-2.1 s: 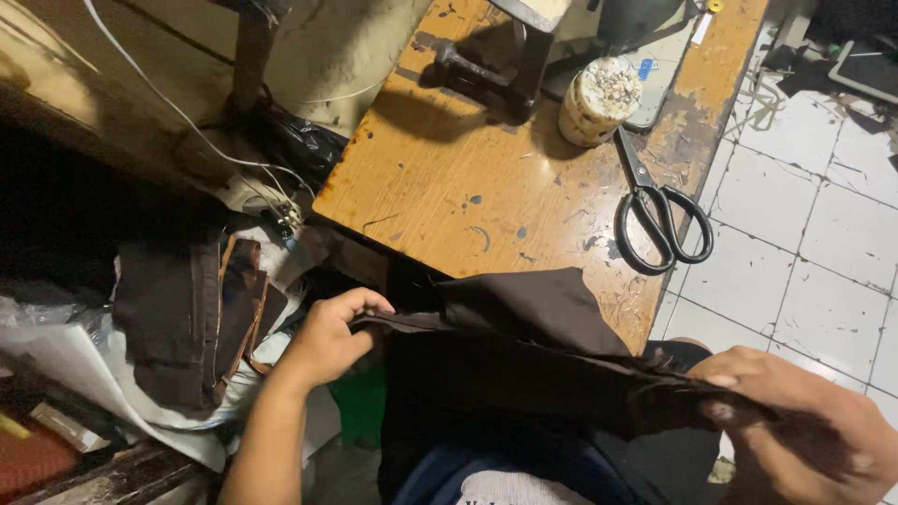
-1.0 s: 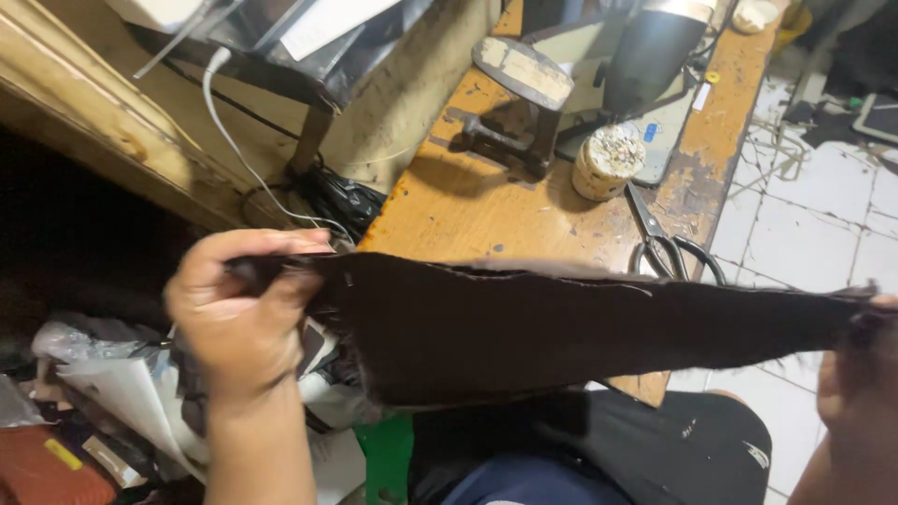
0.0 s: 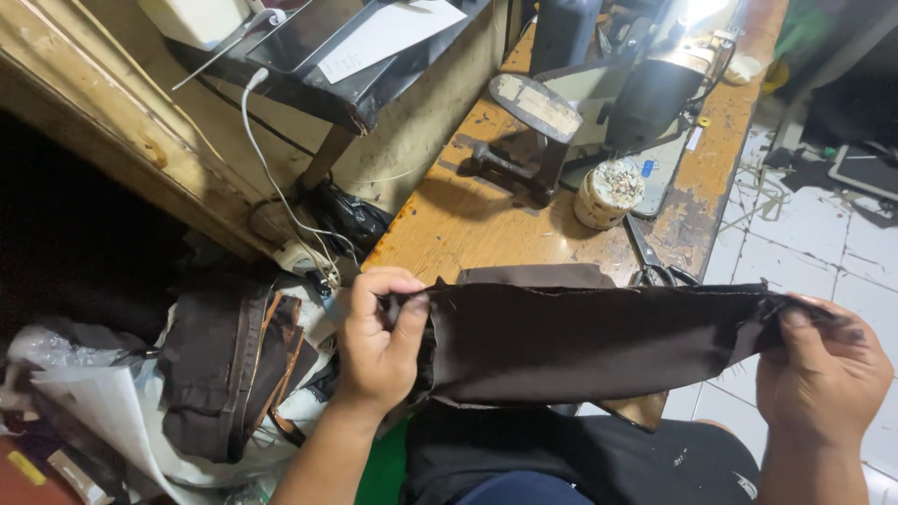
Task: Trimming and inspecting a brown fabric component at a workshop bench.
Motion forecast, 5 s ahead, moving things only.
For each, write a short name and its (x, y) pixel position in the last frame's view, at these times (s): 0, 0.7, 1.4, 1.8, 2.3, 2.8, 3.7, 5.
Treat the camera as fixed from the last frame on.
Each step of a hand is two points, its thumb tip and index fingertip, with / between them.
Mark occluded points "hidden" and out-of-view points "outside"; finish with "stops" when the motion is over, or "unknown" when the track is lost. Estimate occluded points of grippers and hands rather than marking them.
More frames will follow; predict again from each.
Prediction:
brown fabric piece: (575, 337) (580, 340) (575, 344) (585, 341) (585, 338) (513, 352) (521, 353) (532, 340)
left hand: (420, 302)/(414, 290) (451, 335)/(418, 329) (432, 341)/(405, 332) (427, 317)/(394, 297) (418, 303)/(408, 285) (314, 272)/(298, 270) (316, 251)/(301, 248) (341, 241)/(327, 233)
right hand: (791, 312)/(810, 307) (784, 301)/(792, 292) (791, 304)/(795, 294) (798, 300)/(801, 291) (800, 303)/(804, 295) (757, 356)/(773, 339) (789, 439)/(789, 426) (785, 384)/(803, 383)

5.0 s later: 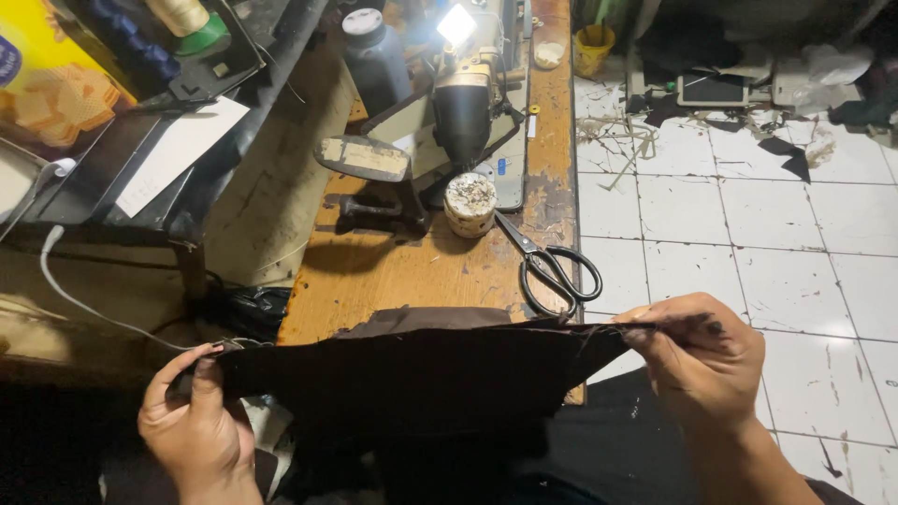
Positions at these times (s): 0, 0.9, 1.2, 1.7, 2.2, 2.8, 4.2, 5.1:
brown fabric piece: (421, 379) (499, 373) (509, 378) (507, 388) (418, 372) (417, 321) (440, 337) (432, 342)
black-handled scissors: (546, 265) (546, 265) (546, 265) (546, 265) (546, 265) (546, 265) (546, 265) (608, 261)
left hand: (215, 355)/(200, 352) outside/(242, 477) outside outside (225, 350)/(210, 344) (281, 272)/(272, 266) (525, 246)/(520, 233) (507, 250)/(504, 234)
right hand: (635, 331)/(647, 324) (689, 237)/(688, 248) (710, 250)/(700, 234) (724, 246)/(717, 235) (636, 274)/(643, 262) (545, 220)/(555, 219) (545, 219)/(550, 233) (607, 296)/(616, 279)

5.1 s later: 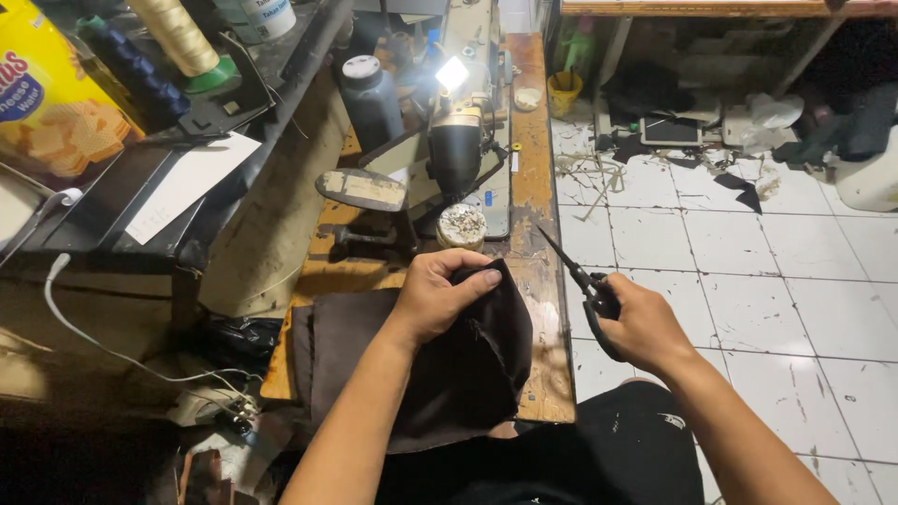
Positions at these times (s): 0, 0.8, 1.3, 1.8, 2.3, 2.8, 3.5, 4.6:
brown fabric piece: (428, 368) (433, 377) (433, 375) (437, 373) (431, 374) (419, 373) (420, 359) (453, 387)
black-handled scissors: (589, 288) (588, 310) (597, 304) (604, 302) (561, 301) (367, 344) stops
left hand: (499, 277)/(495, 263) (506, 299)/(504, 283) (502, 301)/(502, 291) (503, 299)/(502, 288) (504, 292)/(503, 274) (508, 288)/(507, 268) (315, 325)/(301, 319) (242, 396)/(247, 386)
right hand: (590, 320)/(598, 304) (579, 351)/(613, 314) (587, 366)/(615, 317) (593, 367)/(612, 318) (552, 326)/(573, 315) (505, 314)/(504, 292) (501, 307)/(506, 296) (629, 308)/(636, 308)

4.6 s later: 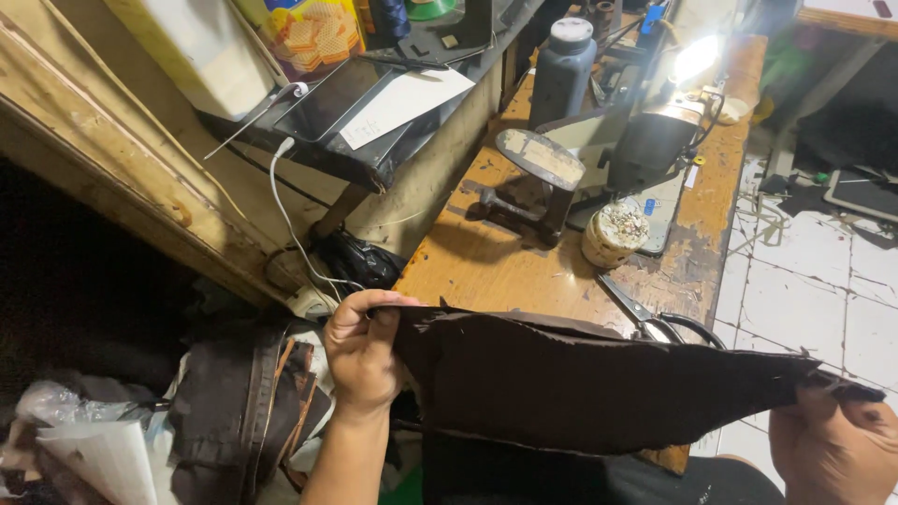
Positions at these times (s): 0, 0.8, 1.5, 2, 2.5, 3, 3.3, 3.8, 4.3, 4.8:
brown fabric piece: (575, 382) (597, 376) (598, 370) (546, 380) (462, 409) (434, 372) (517, 427) (548, 444) (559, 453) (562, 452)
black-handled scissors: (652, 320) (652, 320) (652, 320) (652, 320) (652, 320) (690, 328) (673, 325) (696, 423) (670, 434) (655, 433)
left hand: (390, 310)/(392, 303) (400, 315)/(394, 304) (394, 294)/(385, 278) (318, 282)/(320, 271) (239, 302)/(245, 293) (292, 359)/(312, 335) (464, 363)/(464, 359) (560, 380)/(554, 379) (568, 392)/(566, 388) (565, 389)/(563, 386)
right hand: (802, 378)/(810, 382) (804, 369)/(810, 353) (810, 375)/(818, 361) (783, 417)/(789, 407) (655, 486)/(643, 480) (667, 355)/(670, 329) (668, 348)/(675, 340) (655, 468)/(675, 409) (648, 485)/(667, 421) (648, 486)/(666, 425)

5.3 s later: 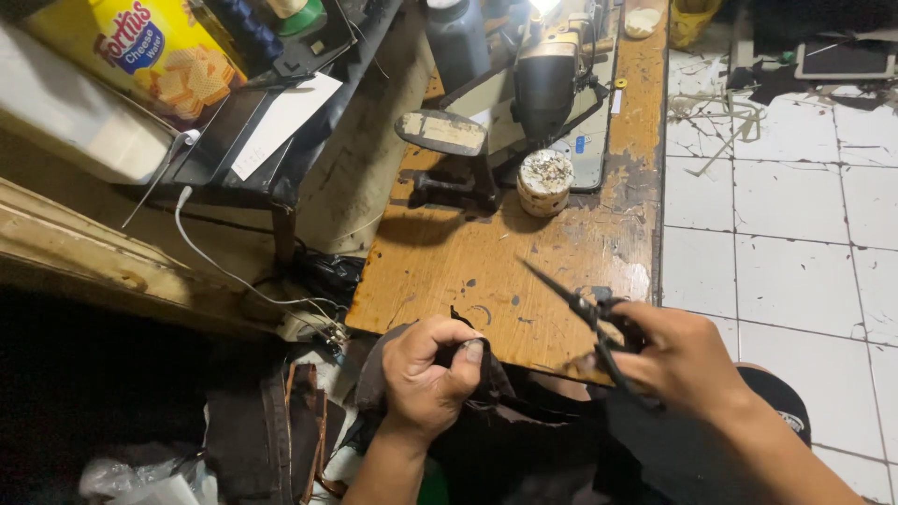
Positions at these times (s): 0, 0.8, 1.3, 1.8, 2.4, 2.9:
brown fabric piece: (484, 407) (428, 390) (458, 322) (477, 336) (491, 339) (490, 342)
black-handled scissors: (592, 317) (604, 286) stops
left hand: (474, 343)/(474, 343) (322, 325)/(317, 313) (435, 170)/(435, 170) (483, 214)/(482, 213) (480, 214)/(465, 213) (479, 214)/(467, 216)
right hand: (589, 367)/(608, 319) (529, 431)/(518, 427) (531, 387)/(537, 400) (543, 401)/(563, 341) (451, 145)/(473, 77) (432, 146)/(448, 106)

